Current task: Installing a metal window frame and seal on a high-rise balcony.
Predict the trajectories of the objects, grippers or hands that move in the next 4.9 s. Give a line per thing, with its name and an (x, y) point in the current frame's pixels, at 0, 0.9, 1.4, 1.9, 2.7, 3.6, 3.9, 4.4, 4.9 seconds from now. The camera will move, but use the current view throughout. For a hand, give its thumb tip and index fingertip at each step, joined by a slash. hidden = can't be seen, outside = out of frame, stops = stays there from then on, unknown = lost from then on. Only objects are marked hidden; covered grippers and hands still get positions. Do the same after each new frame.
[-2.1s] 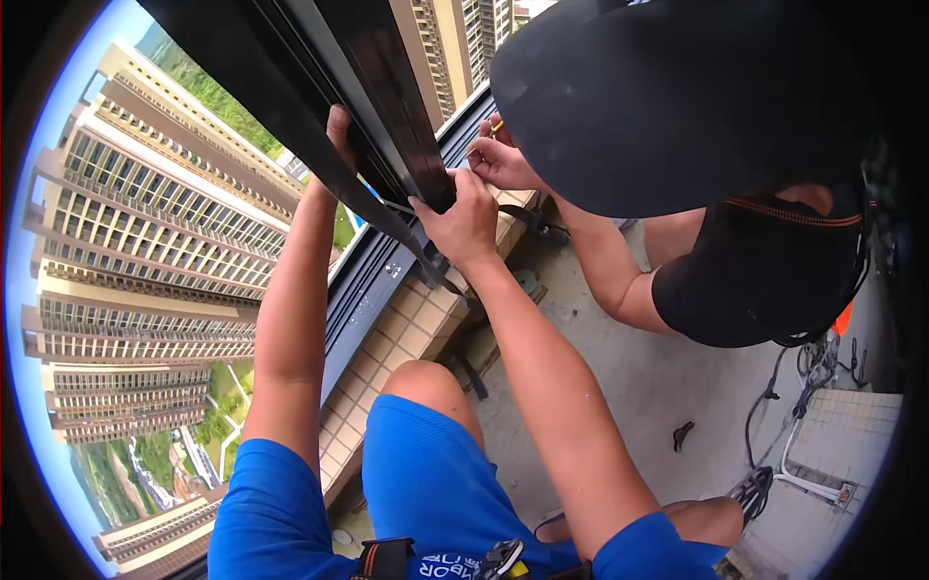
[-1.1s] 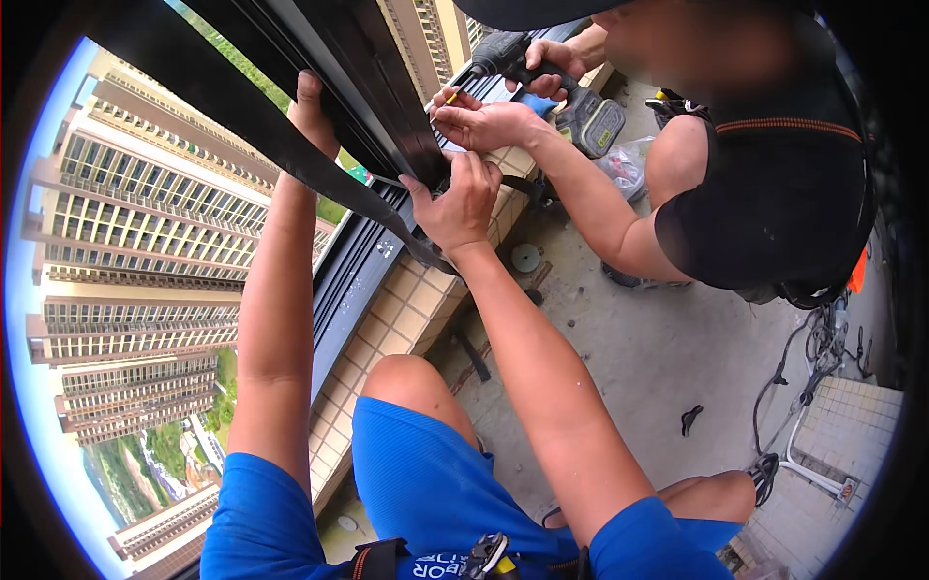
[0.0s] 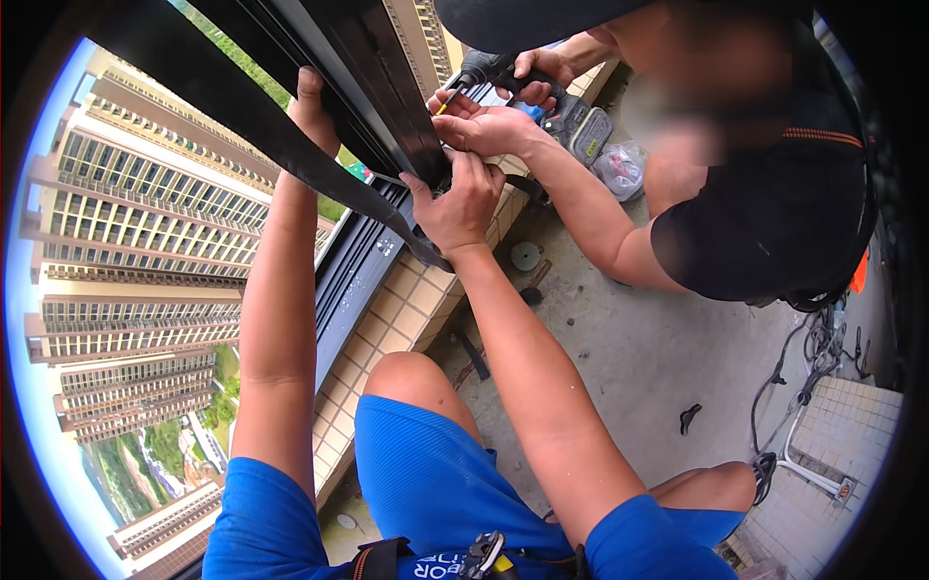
black metal window frame post: (359, 80) (332, 54) (324, 45) (333, 50) (296, 19) (289, 21) stops
left hand: (299, 71)/(334, 57) (284, 72)/(329, 46) (284, 71)/(327, 45) (314, 87)/(333, 77) (301, 105)/(334, 86) (299, 98)/(335, 78) stops

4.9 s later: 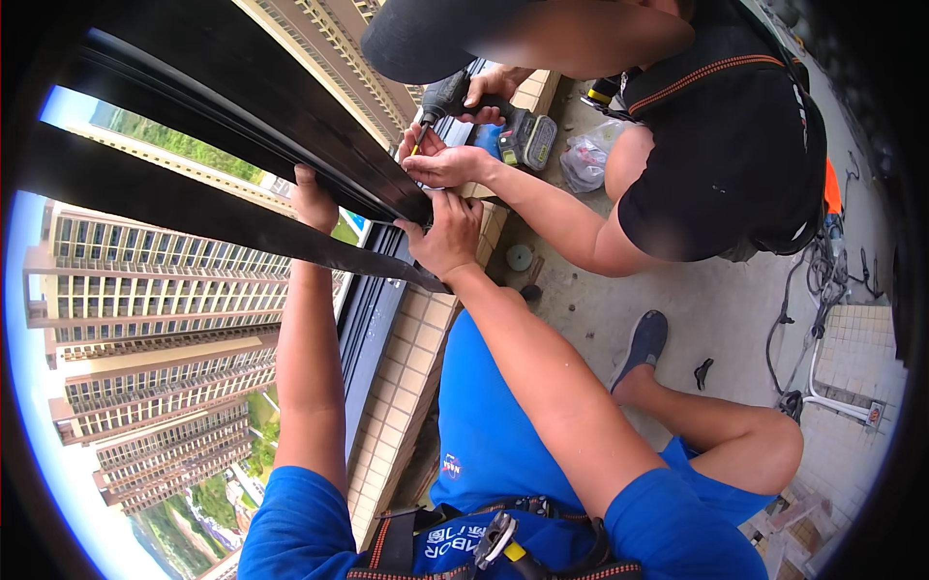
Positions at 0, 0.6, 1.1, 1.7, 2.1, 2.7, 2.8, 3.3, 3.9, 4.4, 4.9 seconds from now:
black metal window frame post: (261, 101) (253, 99) (260, 99) (259, 94) (248, 95) (243, 98) (242, 98) (241, 99) (245, 100) stops
right hand: (398, 221)/(425, 194) (399, 223)/(426, 191) (400, 222)/(424, 191) (385, 229)/(385, 203) (380, 222)/(384, 204) (367, 201)/(364, 192) (344, 201)/(304, 185) (346, 198)/(317, 184) (353, 183)/(330, 175) (348, 195)/(334, 188) (349, 191)/(333, 177)

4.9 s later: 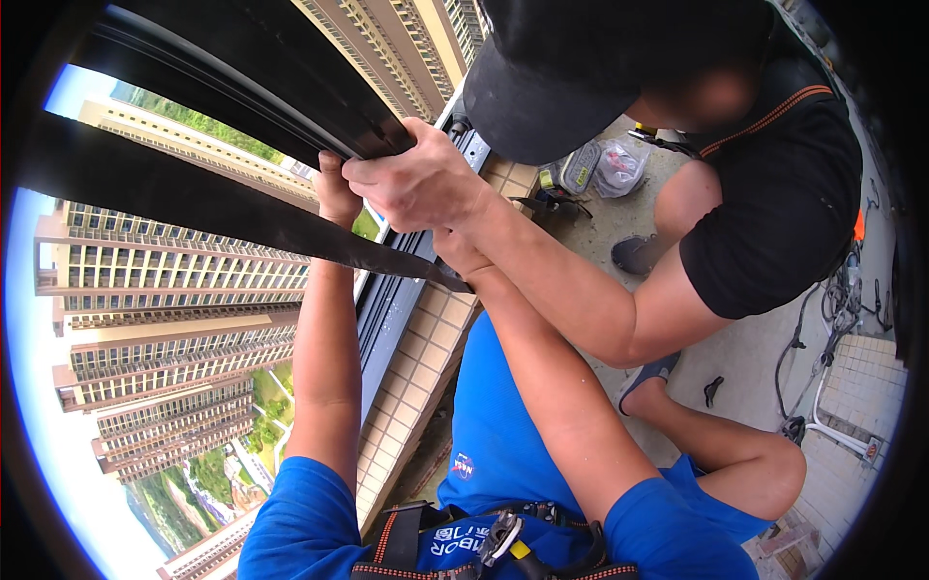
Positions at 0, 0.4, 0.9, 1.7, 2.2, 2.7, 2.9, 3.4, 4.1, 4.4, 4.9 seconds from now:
black metal window frame post: (273, 80) (270, 79) (272, 79) (276, 79) (283, 92) (282, 90) (278, 93) (281, 92) (283, 94) (284, 89) (290, 92)
right hand: (374, 180)/(359, 165) (370, 181)/(350, 170) (374, 185)/(370, 183) (373, 184)/(373, 182) (410, 177)/(402, 173) (397, 187)/(392, 191) (402, 179)/(395, 179) (405, 187)/(398, 188) (402, 203)/(398, 200) (400, 198)/(396, 194) (423, 210)/(455, 192)

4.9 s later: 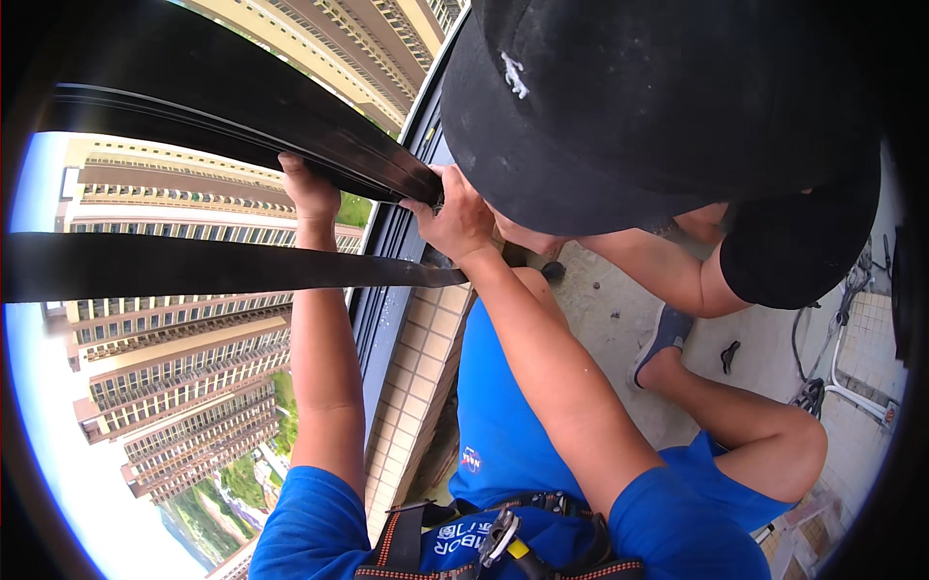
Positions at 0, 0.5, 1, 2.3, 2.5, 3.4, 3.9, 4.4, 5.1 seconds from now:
black metal window frame post: (250, 101) (253, 88) (237, 101) (265, 133) (270, 131) (258, 128) (290, 136) (339, 137) (341, 138)
left hand: (272, 158)/(306, 118) (271, 147)/(300, 111) (262, 155)/(288, 114) (223, 165)/(307, 108) (224, 167)/(311, 108) (241, 159)/(297, 105) (234, 166)/(291, 108) (252, 153)/(283, 110) (247, 144)/(276, 110)
right hand: (402, 198)/(433, 175) (400, 225)/(411, 215) (397, 215)/(401, 203) (417, 202)/(418, 199) (403, 215)/(407, 209) (404, 247)/(425, 192) (439, 261)/(435, 216) (498, 296)/(490, 264) (486, 256)/(473, 235)

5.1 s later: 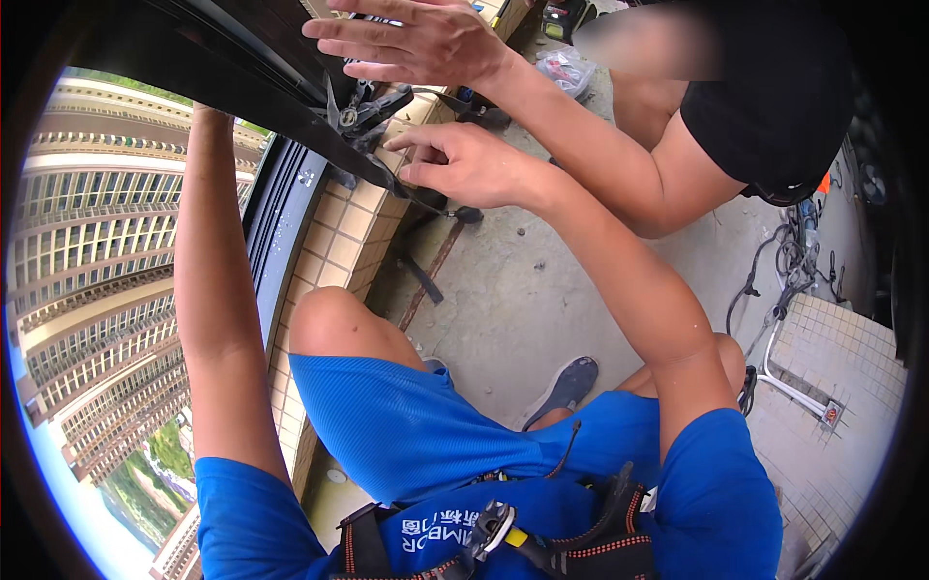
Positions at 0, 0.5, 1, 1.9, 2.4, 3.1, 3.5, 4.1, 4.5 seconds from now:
black metal window frame post: (276, 36) (242, 17) (243, 17) (234, 15) (238, 12) (236, 10) (236, 11) (233, 11) (242, 11)
left hand: (178, 33)/(219, 5) (184, 51)/(221, 27) (192, 37)/(216, 18) (169, 38)/(221, 4) (177, 27)/outside (160, 47)/outside (157, 50)/outside (173, 35)/(226, 2) (191, 35)/(212, 5)
right hand: (408, 169)/(398, 148) (429, 178)/(431, 169) (341, 94)/(336, 61) (269, 31)/(187, 59) (270, 33)/(199, 53) (277, 13)/(202, 52) (280, 17)/(205, 46) (280, 18)/(203, 40) (280, 30)/(263, 32)

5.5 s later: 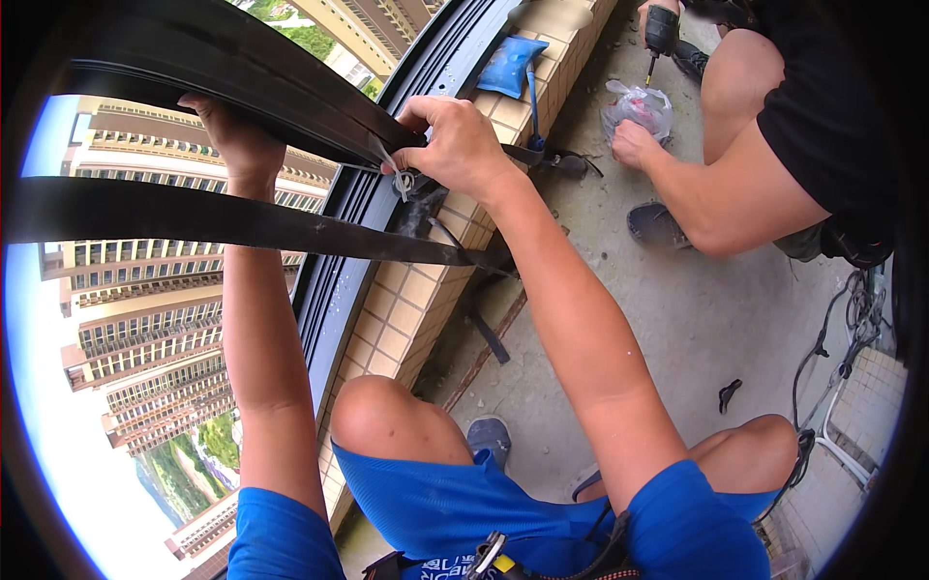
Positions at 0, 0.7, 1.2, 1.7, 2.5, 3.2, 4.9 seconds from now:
black metal window frame post: (261, 80) (260, 78) (293, 83) (288, 85) (294, 87) stops
left hand: (188, 96)/(246, 46) (186, 97)/(266, 47) (210, 94)/(256, 55) (199, 96)/(250, 47) (202, 92)/(247, 45) (203, 92)/(247, 45) (196, 95)/(263, 35)
right hand: (391, 158)/(405, 131) (397, 153)/(407, 135) (412, 148)/(412, 138) (411, 145)/(411, 134) (402, 149)/(409, 136) (415, 144)/(414, 135) (412, 146)/(411, 135)

